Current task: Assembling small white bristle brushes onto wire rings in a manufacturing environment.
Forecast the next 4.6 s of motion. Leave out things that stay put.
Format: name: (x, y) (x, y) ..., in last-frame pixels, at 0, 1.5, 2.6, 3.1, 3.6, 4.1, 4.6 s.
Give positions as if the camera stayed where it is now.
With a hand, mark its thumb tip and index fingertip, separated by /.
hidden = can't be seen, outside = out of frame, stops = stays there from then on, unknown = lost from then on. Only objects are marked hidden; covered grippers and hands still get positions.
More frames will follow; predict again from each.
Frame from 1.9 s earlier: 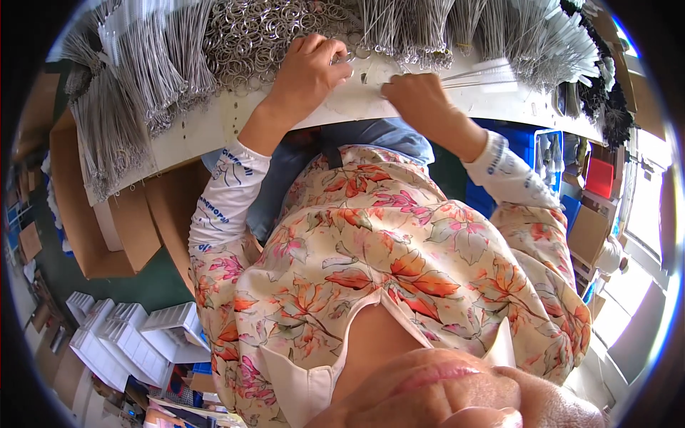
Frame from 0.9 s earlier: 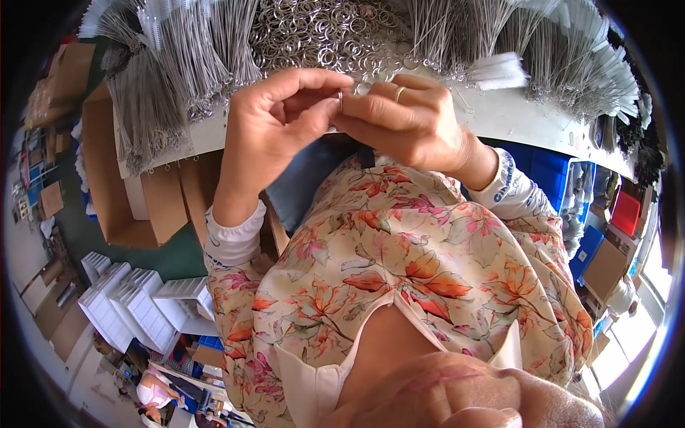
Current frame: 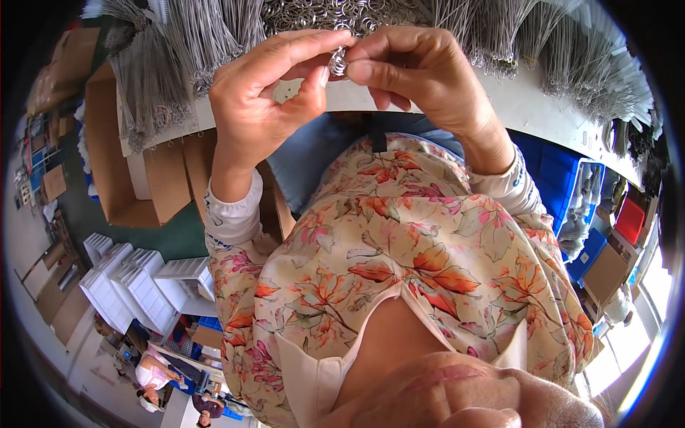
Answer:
metal split ring: (336, 62) hidden (308, 90) stops
bunch of small white bristle brushes: hidden hidden (94, 62) (78, 83) (114, 59) (215, 54) (401, 108)
left hand: (316, 63)/(335, 28) outside (114, 76)/(117, 78) (93, 102)/(99, 90) (135, 79)/(145, 68) (342, 13)/outside (419, 51)/(424, 34)
right hand: (353, 68)/(347, 69) outside (585, 18)/(588, 22) unknown

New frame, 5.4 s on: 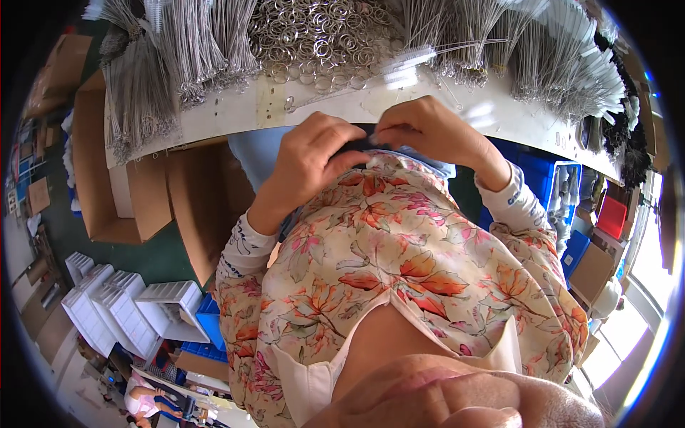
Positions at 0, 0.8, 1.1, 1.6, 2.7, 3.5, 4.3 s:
metal split ring: (290, 105) (267, 89) (270, 59) outside outside (106, 139) (135, 44)
bunch of white bristle brushes: (366, 86) (290, 85) (297, 68) (311, 28) (300, 5) (195, 138) (222, 74)
bunch of small white bristle brushes: (466, 116) (407, 83) (313, 77) outside outside (179, 148) (204, 68)
left hand: (357, 145)/(349, 130) (259, 88)/(270, 73) (257, 61)/(270, 40) outside outside (96, 159)/(83, 109) (131, 61)/(109, 18)
right hand: (393, 132)/(393, 133) (308, 95)/(306, 91) (310, 70)/(304, 70) outside outside (231, 50)/(230, 43) (191, 53)/(158, 35)

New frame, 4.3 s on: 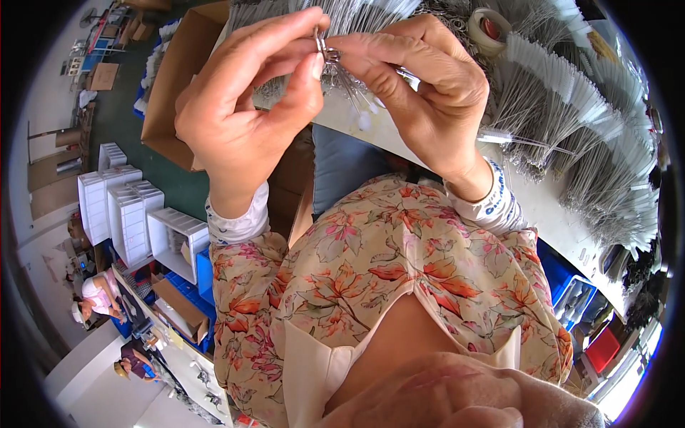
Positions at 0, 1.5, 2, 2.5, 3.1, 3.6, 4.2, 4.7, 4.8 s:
metal split ring: (320, 45) (361, 86) (362, 76) (351, 64) (280, 71) (299, 137) hidden hidden hidden
bunch of white bristle brushes: (353, 90) (380, 111) (385, 113) (373, 125) (304, 134) (224, 182) (292, 141) hidden hidden
bunch of small white bristle brushes: (359, 94) (382, 113) (388, 117) (377, 129) (307, 139) (224, 182) (292, 141) hidden hidden
left hand: (306, 50)/(305, 5) (356, 62)/(352, 61) (349, 67)/(361, 24) (326, 38)/(348, 36) (236, 44)/(268, 43) (297, 149)/(299, 129) (308, 157)/(305, 152) (325, 158)/(327, 148) (312, 176)/(312, 165)
right hand: (349, 72)/(337, 48) (377, 66)/(368, 49) (387, 77)/(381, 59) (381, 73)/(378, 62) (314, 100)/(312, 65) (308, 127)/(305, 129) (374, 150)/(371, 149) (457, 137)/(452, 127) (558, 111)/(552, 96)

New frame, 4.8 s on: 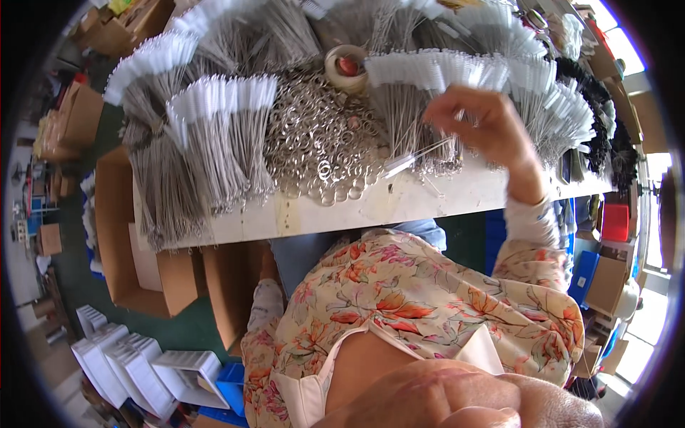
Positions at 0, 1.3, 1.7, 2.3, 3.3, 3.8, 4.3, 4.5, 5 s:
bunch of large white bristle brushes: hidden hidden hidden (124, 41) (128, 213) (190, 111) (342, 204) (415, 217) (465, 210)
left hand: (278, 255)/(274, 245) (221, 20)/(205, 23) outside (117, 70)/(141, 56) (149, 235)/(158, 219) (222, 141)/(240, 124) (382, 140)/(382, 133) (423, 195)/(434, 185) (393, 224)/(390, 208)
right hand: (434, 117)/(423, 107) outside (469, 48)/(471, 43) (452, 21)/(453, 16) (460, 27)/(469, 27) outside (442, 113)/(413, 106) (448, 149)/(432, 150) (409, 214)/(408, 212)

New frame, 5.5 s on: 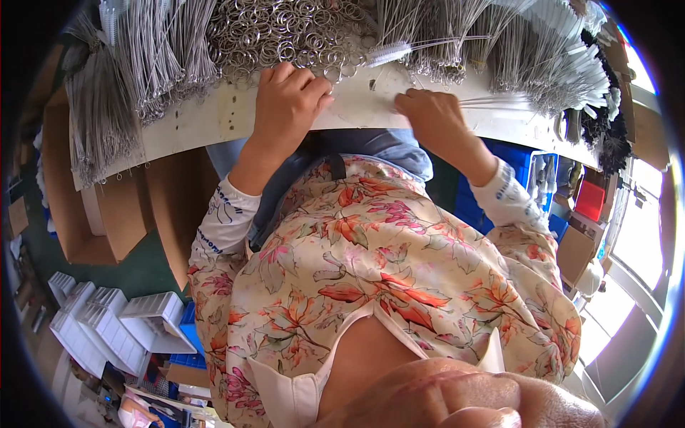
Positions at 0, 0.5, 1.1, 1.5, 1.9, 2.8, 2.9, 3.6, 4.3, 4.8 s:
bunch of large white bristle brushes: (487, 103) (477, 98) (457, 90) hidden hidden hidden hidden (340, 123) (323, 116) (326, 115)
metal split ring: (317, 77) (322, 67) (329, 91) (327, 81) (321, 93) (312, 90) (312, 90) (311, 86) (299, 93) (298, 94)
left hand: (327, 102)/(326, 91) (292, 70)/(316, 69) (312, 98)/(322, 61) (306, 89)/(312, 50) (307, 94)/(323, 61) (301, 100)/(306, 63) (304, 100)/(305, 63) (303, 98)/(302, 64) (290, 101)/(288, 67) (286, 101)/(287, 68)
right hand: (400, 105)/(398, 103) (364, 83)/(350, 83) (348, 120)/(345, 110) (349, 82)/(332, 81) (340, 92)/(332, 92) (327, 96)/(322, 89) (328, 97)/(323, 92) (327, 83)/(319, 87) (319, 103)/(312, 103) (317, 96)/(308, 92)

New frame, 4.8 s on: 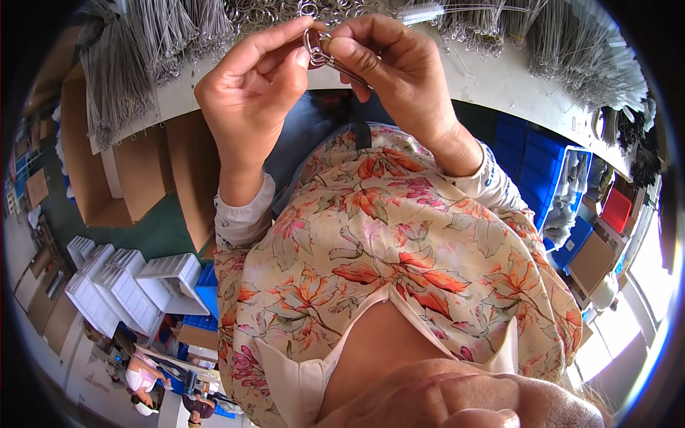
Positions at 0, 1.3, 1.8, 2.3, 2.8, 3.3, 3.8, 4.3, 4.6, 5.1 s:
bunch of large white bristle brushes: (351, 75) (445, 75) (412, 73) (412, 73) (412, 73) (412, 73) (412, 73) (412, 73) (412, 73) hidden
metal split ring: (315, 46) (334, 61) (326, 67) stops
single white bristle brush: (458, 9) (458, 9) (462, 6) hidden outside hidden hidden hidden hidden hidden
left hand: (301, 53)/(301, 19) (322, 60)/(330, 37) outside outside (62, 79)/(68, 74) (111, 83)/(109, 85) (104, 82)/(105, 86) (51, 97)/(51, 88) (75, 68)/(87, 55) outside
right hand: (335, 48)/(327, 46) (364, 69)/(349, 60) (447, 35)/(434, 14) outside outside unknown

